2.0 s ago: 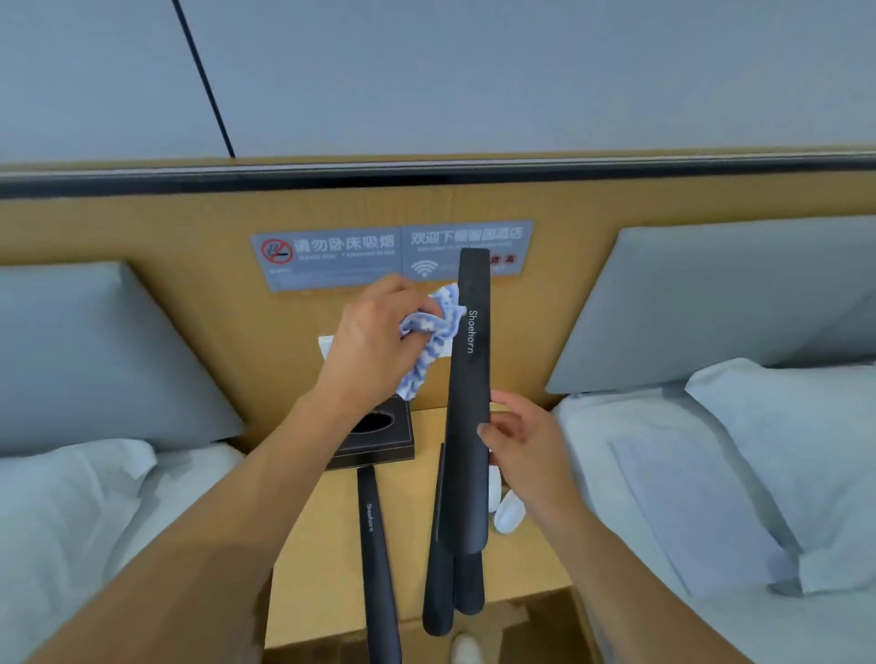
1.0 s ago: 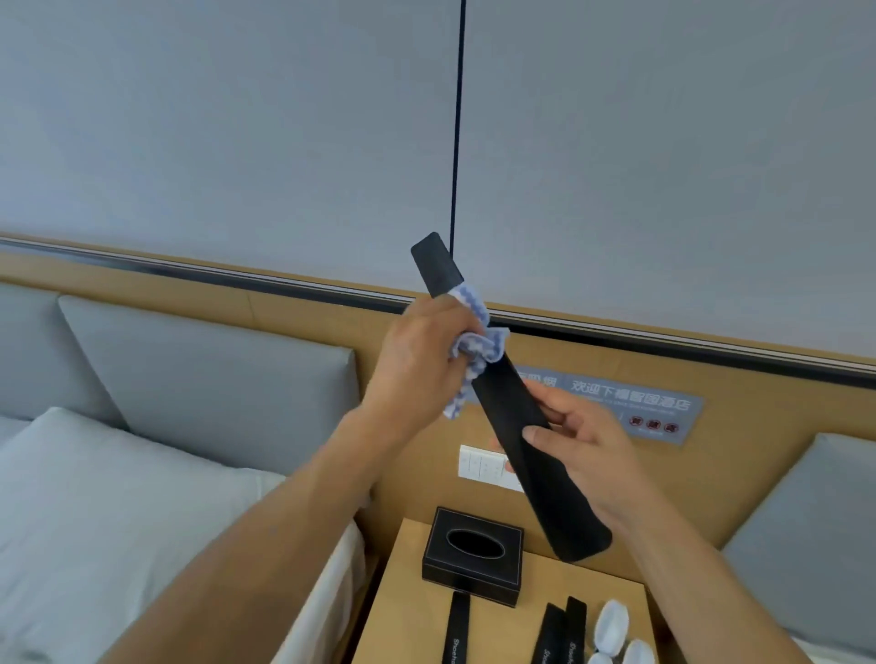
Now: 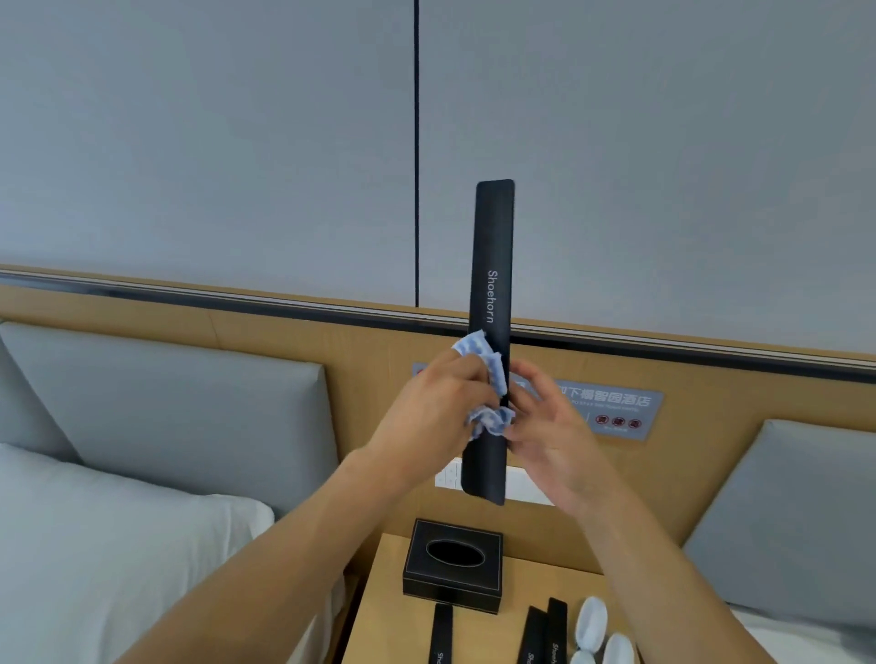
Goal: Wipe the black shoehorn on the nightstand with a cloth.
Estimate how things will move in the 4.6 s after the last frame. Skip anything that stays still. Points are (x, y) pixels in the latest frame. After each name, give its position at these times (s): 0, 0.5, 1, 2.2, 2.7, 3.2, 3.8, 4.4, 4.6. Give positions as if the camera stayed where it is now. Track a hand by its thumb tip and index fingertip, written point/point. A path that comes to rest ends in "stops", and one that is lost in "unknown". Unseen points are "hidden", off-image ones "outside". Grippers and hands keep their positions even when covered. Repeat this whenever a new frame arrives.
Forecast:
black shoehorn: (491, 333) (538, 389) (544, 392) (538, 416) (527, 420) (531, 386) (559, 343) (534, 345) (517, 338)
blue and white striped cloth: (487, 381) (497, 393) (517, 375) (442, 370) (463, 402) (449, 377) (526, 352) (418, 398) (450, 420)
left hand: (485, 412)/(490, 413) (476, 414)/(492, 405) (499, 386)/(499, 388) (426, 370)/(439, 373) (459, 417)/(454, 397) (443, 372)/(448, 343) (511, 346)/(522, 329) (412, 388)/(435, 372) (444, 415)/(466, 396)
right hand: (492, 428)/(491, 366) (533, 389)/(508, 385) (555, 379)/(519, 375) (523, 426)/(520, 403) (529, 410)/(522, 405) (541, 377)/(523, 377) (560, 337)/(517, 327) (553, 333)/(533, 336) (518, 347)/(508, 340)

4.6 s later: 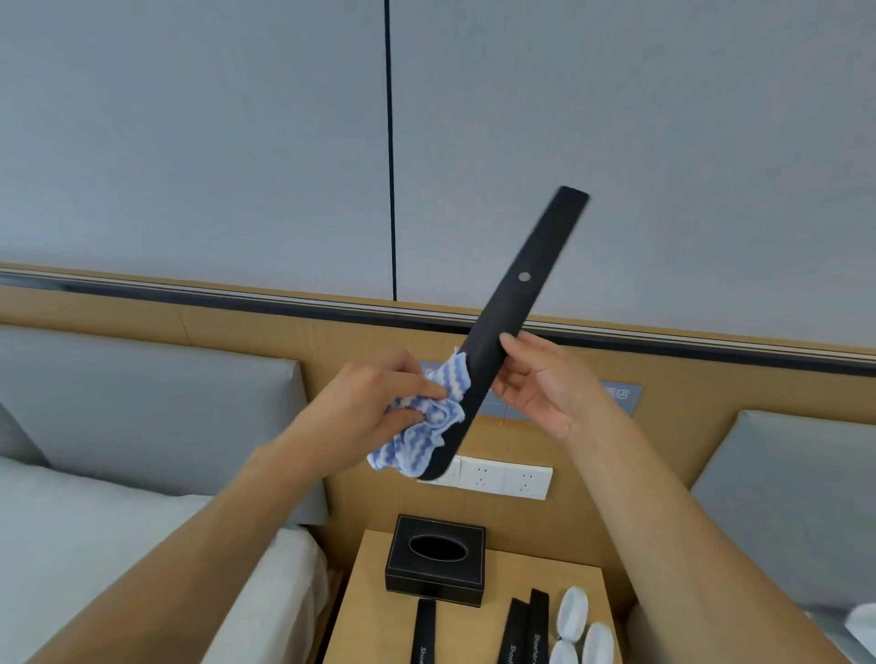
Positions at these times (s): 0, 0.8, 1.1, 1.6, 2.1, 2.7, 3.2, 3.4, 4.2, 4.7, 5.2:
black shoehorn: (493, 333) (462, 372) (453, 377) (464, 389) (505, 469) (521, 606) outside outside outside stops
blue and white striped cloth: (424, 418) (437, 328) (384, 262) (440, 313) (488, 432) (471, 532) (428, 580) (423, 588) (443, 527) (487, 484) (467, 451)
left hand: (417, 412)/(440, 392) (417, 333)/(438, 316) (363, 254)/(380, 245) (421, 331)/(439, 316) (456, 434)/(488, 429) (455, 521)/(476, 506) (416, 569)/(433, 554) (408, 579)/(426, 564) (432, 518)/(448, 496) (486, 447)/(471, 425) (452, 396)/(448, 405)
right hand: (494, 342)/(484, 334) (462, 393)/(438, 360) (460, 402)/(435, 368) (465, 405)/(446, 371) (502, 453)/(492, 428) (495, 624)/(514, 615) outside outside (465, 486)/(462, 486) (459, 410)/(476, 412) (484, 414)/(490, 414)

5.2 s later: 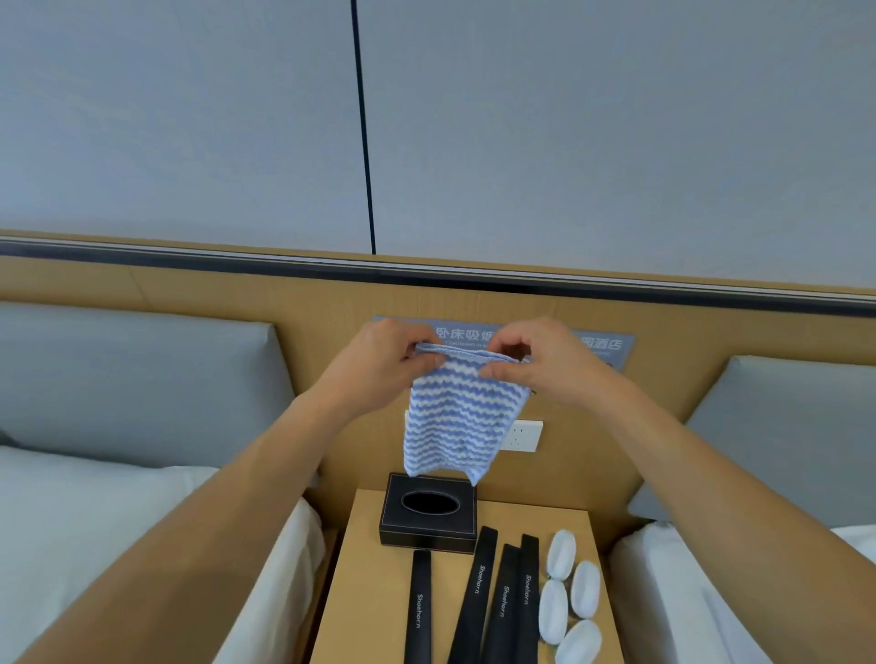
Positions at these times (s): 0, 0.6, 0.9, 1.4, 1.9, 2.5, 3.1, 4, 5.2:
blue and white striped cloth: (460, 411) (446, 416) (448, 403) (444, 462) (444, 456) (421, 452) (378, 566) (371, 571) (371, 571)
left hand: (441, 353)/(437, 363) (422, 342)/(410, 361) (417, 314)/(419, 340) (410, 455)/(424, 405) (412, 437)/(411, 403) (379, 406)/(390, 409) (348, 554)/(348, 547) (350, 575)/(351, 558) (453, 597)/(443, 557)
right hand: (476, 370)/(483, 371) (469, 356)/(473, 365) (471, 321)/(451, 338) (467, 426)/(458, 417) (469, 444)/(465, 384) (448, 437)/(452, 427) (411, 550)/(408, 547) (391, 592)/(388, 565) (471, 611)/(469, 571)

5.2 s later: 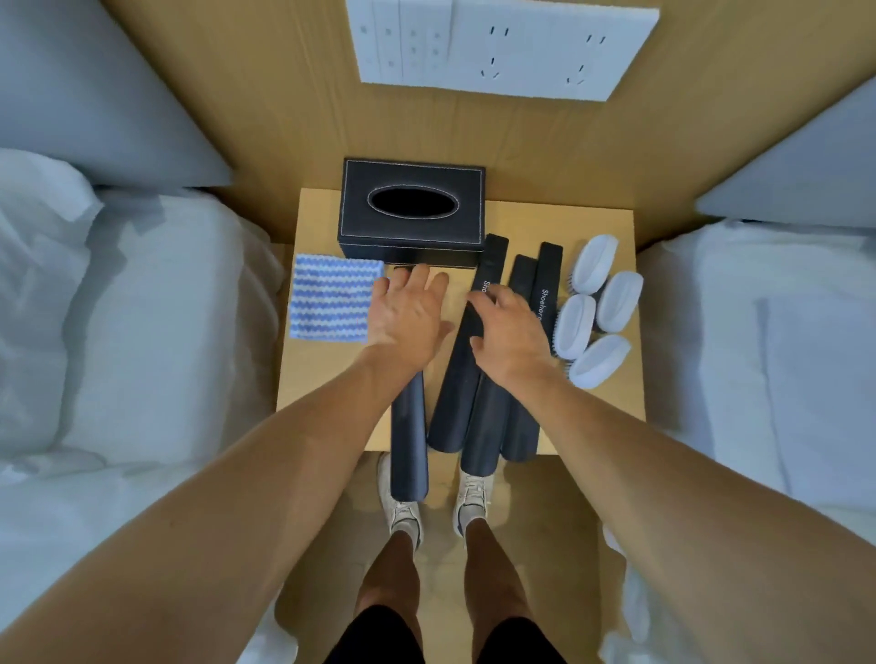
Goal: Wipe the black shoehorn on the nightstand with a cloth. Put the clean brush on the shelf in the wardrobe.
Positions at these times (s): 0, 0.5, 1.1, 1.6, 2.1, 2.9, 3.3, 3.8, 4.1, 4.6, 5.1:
white oval brush: (574, 326) (574, 326) (594, 315) (744, 315) outside hidden hidden hidden hidden hidden hidden
white oval brush: (598, 361) (598, 361) (617, 360) (762, 423) outside hidden hidden hidden hidden hidden hidden
left hand: (451, 321)/(437, 275) (585, 322)/(565, 290) (597, 317)/(578, 317) (744, 320)/(736, 313) outside unknown
right hand: (476, 335)/(473, 290) (617, 334)/(636, 313) (626, 347)/(645, 342) (769, 400)/(774, 410) outside unknown

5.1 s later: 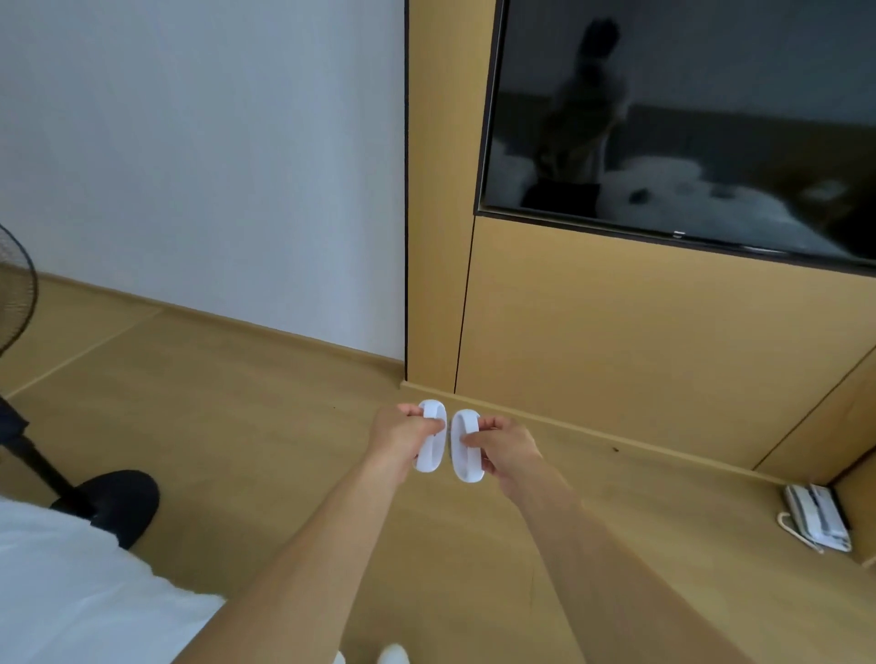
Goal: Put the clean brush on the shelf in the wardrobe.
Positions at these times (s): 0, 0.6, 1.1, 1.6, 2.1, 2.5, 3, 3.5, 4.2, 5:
white oval brush: (431, 435) (374, 287) (315, 244) (255, 228) (176, 205) (122, 201) (64, 174) (7, 171) outside outside
white oval brush: (467, 445) (397, 300) (331, 259) (270, 234) (193, 212) (138, 205) (78, 182) (24, 181) outside outside
left hand: (442, 422)/(432, 415) (379, 285)/(377, 278) (312, 240)/(312, 236) (252, 223)/(253, 224) (172, 199)/(170, 199) (117, 194)/(115, 197) (58, 169)/(57, 171) (1, 166)/outside outside outside
right hand: (463, 442)/(469, 429) (393, 291)/(397, 287) (336, 246)/(330, 248) (276, 227)/(266, 222) (200, 205)/(188, 203) (142, 197)/(134, 192) (77, 173)/(72, 170) (26, 173)/(16, 170) outside outside

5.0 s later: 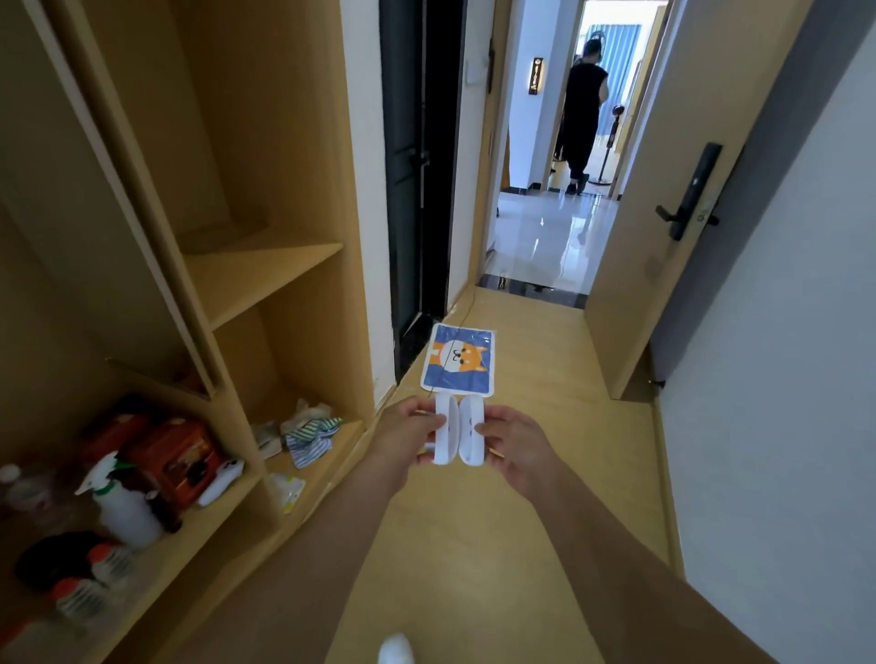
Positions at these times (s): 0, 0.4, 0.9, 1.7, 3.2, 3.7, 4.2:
white oval brush: (445, 429) (419, 309) (344, 254) (238, 197) (219, 203) (245, 191) (274, 176)
white oval brush: (471, 430) (439, 309) (358, 262) (245, 212) (230, 214) stops
left hand: (441, 417)/(443, 408) (414, 292)/(416, 287) (342, 240)/(340, 237) (227, 189)/(224, 195) (194, 189)/(194, 203) (207, 184)/(188, 184) (248, 213)/(229, 222)
right hand: (475, 432)/(471, 414) (443, 303)/(439, 292) (363, 252)/(358, 243) (247, 192)/(239, 186) (224, 190)/(223, 194) (216, 184)/(219, 194) (250, 223)/(233, 223)

